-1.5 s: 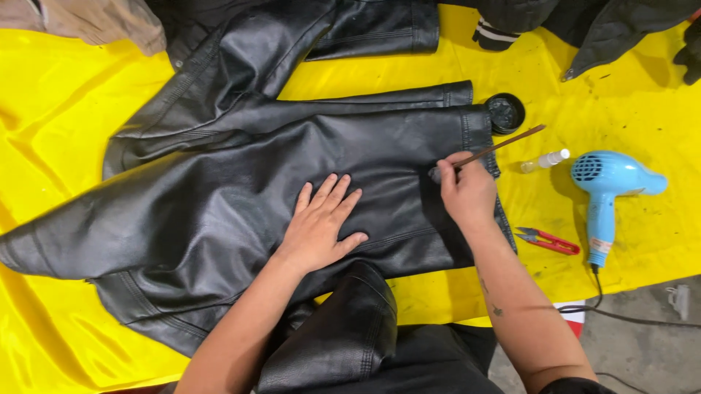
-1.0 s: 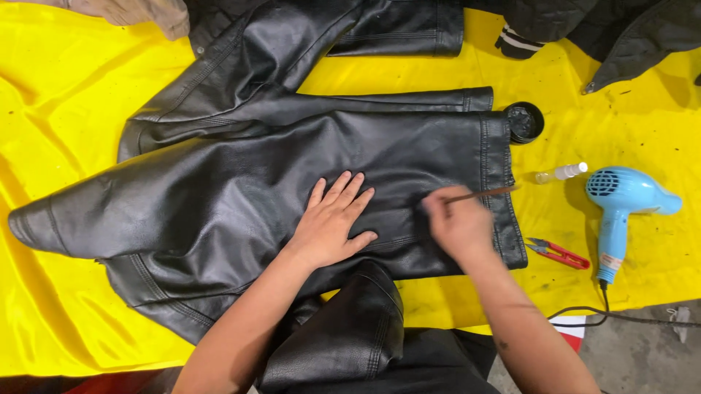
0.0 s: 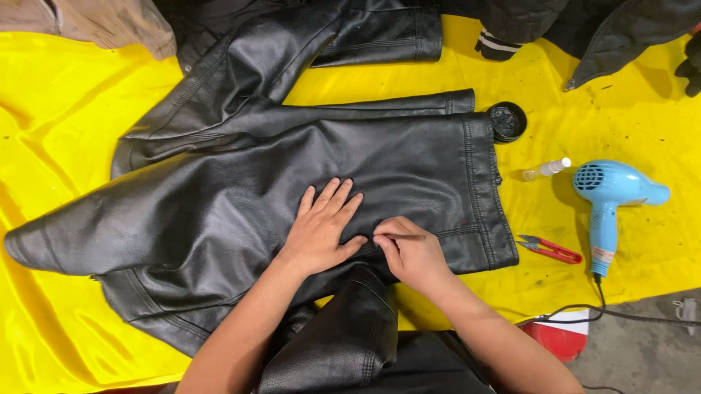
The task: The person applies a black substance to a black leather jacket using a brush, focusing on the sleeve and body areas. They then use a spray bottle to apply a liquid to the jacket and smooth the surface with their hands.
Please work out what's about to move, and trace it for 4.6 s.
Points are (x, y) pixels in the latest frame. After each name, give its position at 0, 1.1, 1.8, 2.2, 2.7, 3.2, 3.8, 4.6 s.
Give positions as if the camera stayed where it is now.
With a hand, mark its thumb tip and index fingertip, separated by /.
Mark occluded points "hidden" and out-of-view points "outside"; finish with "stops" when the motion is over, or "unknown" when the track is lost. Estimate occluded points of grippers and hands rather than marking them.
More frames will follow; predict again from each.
long wooden brush with dark applicator pad: (402, 236) (472, 208) (438, 226) (491, 183) (484, 184) (433, 208) (438, 188) (476, 176)
right hand: (374, 236)/(373, 233) (419, 212)/(421, 207) (387, 232)/(389, 229) (452, 192)/(455, 193) (445, 197)/(447, 198) (394, 215)/(400, 215) (399, 197)/(403, 196) (433, 181)/(436, 182)

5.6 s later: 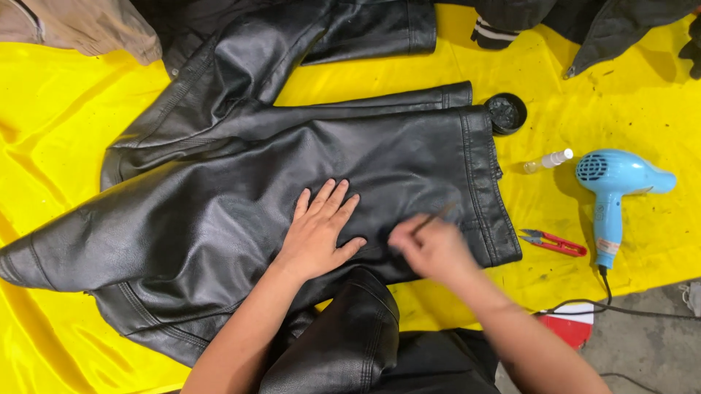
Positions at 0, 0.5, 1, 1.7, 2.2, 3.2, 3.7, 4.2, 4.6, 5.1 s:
long wooden brush with dark applicator pad: (424, 224) (421, 244) (424, 246) (402, 212) (496, 143) (522, 77) (528, 80) (375, 201) (398, 172) (376, 169)
left hand: (362, 241)/(356, 198) (363, 241)/(357, 197) (362, 241)/(356, 197) (347, 230)/(356, 199) (347, 233)/(354, 201) (347, 229)/(355, 198) (347, 230)/(355, 199) (299, 195)/(305, 166) (287, 184)/(298, 163) (286, 186)/(297, 163)
right hand: (390, 237)/(396, 235) (391, 254)/(391, 253) (385, 245)/(386, 242) (372, 242)/(372, 233) (432, 179)/(434, 172) (502, 105)/(505, 103) (514, 97)/(521, 103) (338, 229)/(340, 222) (353, 192)/(353, 186) (332, 196)/(332, 191)

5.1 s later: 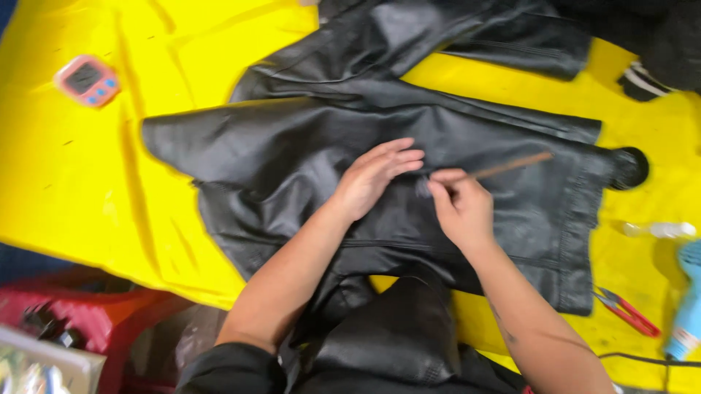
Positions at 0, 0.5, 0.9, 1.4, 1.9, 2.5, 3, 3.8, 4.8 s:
long wooden brush with dark applicator pad: (487, 172) (450, 181) (399, 212) (415, 233) (486, 206) (511, 240) (555, 214) (515, 232) (503, 238)
left hand: (394, 156)/(409, 140) (388, 154)/(406, 140) (388, 151)/(407, 140) (410, 175)/(420, 157) (427, 218)/(437, 185) (428, 216)/(440, 185) stops
right hand: (430, 182)/(432, 177) (425, 169)/(427, 173) (371, 224)/(381, 222) (392, 236)/(394, 236) (438, 214)/(442, 215) (453, 238)/(455, 235) (499, 213)/(493, 212) (459, 248)/(458, 246) (464, 238)/(461, 233)

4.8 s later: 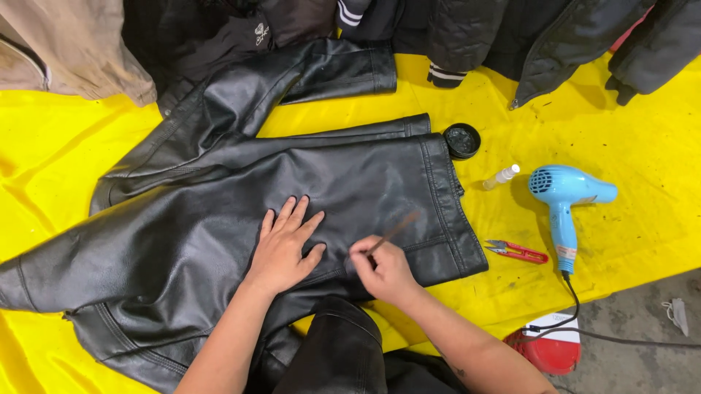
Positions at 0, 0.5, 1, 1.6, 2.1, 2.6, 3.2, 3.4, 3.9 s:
long wooden brush with dark applicator pad: (383, 240) (376, 247) (367, 215) (384, 218) (399, 216) (406, 191) (407, 165) (373, 174) (370, 172)
right hand: (352, 253)/(349, 250) (349, 266)/(346, 268) (345, 252)/(349, 244) (345, 244)/(352, 241) (352, 243)/(352, 241) (372, 212)/(377, 208) (360, 194)/(369, 192) (334, 203)/(342, 201) (320, 196)/(330, 193)

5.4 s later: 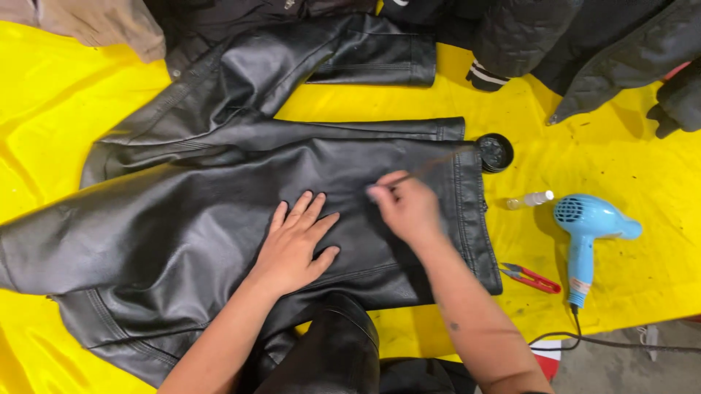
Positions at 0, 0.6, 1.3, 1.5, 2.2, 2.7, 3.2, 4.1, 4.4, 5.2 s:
long wooden brush with dark applicator pad: (418, 172) (446, 175) (477, 170) (403, 192) (382, 179) (398, 179) (475, 160) (459, 203) (478, 203) (445, 216)
right hand: (372, 189)/(380, 185) (395, 188)/(405, 189) (422, 185)/(431, 187) (351, 216)/(357, 213) (337, 208)/(347, 203) (348, 193)/(358, 191) (421, 169)/(427, 170) (402, 216)/(414, 217) (412, 221)/(420, 217) (393, 232)/(398, 232)

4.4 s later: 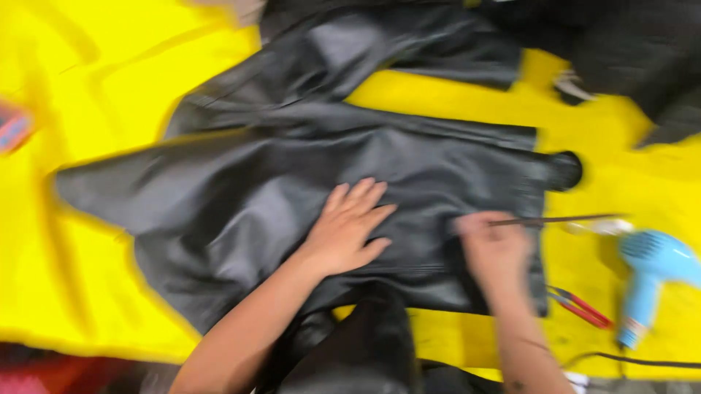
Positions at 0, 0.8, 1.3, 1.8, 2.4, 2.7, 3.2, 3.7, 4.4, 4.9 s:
long wooden brush with dark applicator pad: (540, 220) (502, 227) (464, 254) (543, 239) (555, 245) (476, 247) (572, 250) (623, 156) (594, 141) (585, 148)
right hand: (462, 226)/(472, 223) (444, 234)/(449, 235) (421, 253)/(422, 253) (479, 241)/(480, 243) (495, 251)/(501, 269) (428, 262)/(435, 258) (505, 249)/(513, 256) (606, 151)/(600, 153) (586, 150)/(582, 159) (571, 172)/(563, 168)

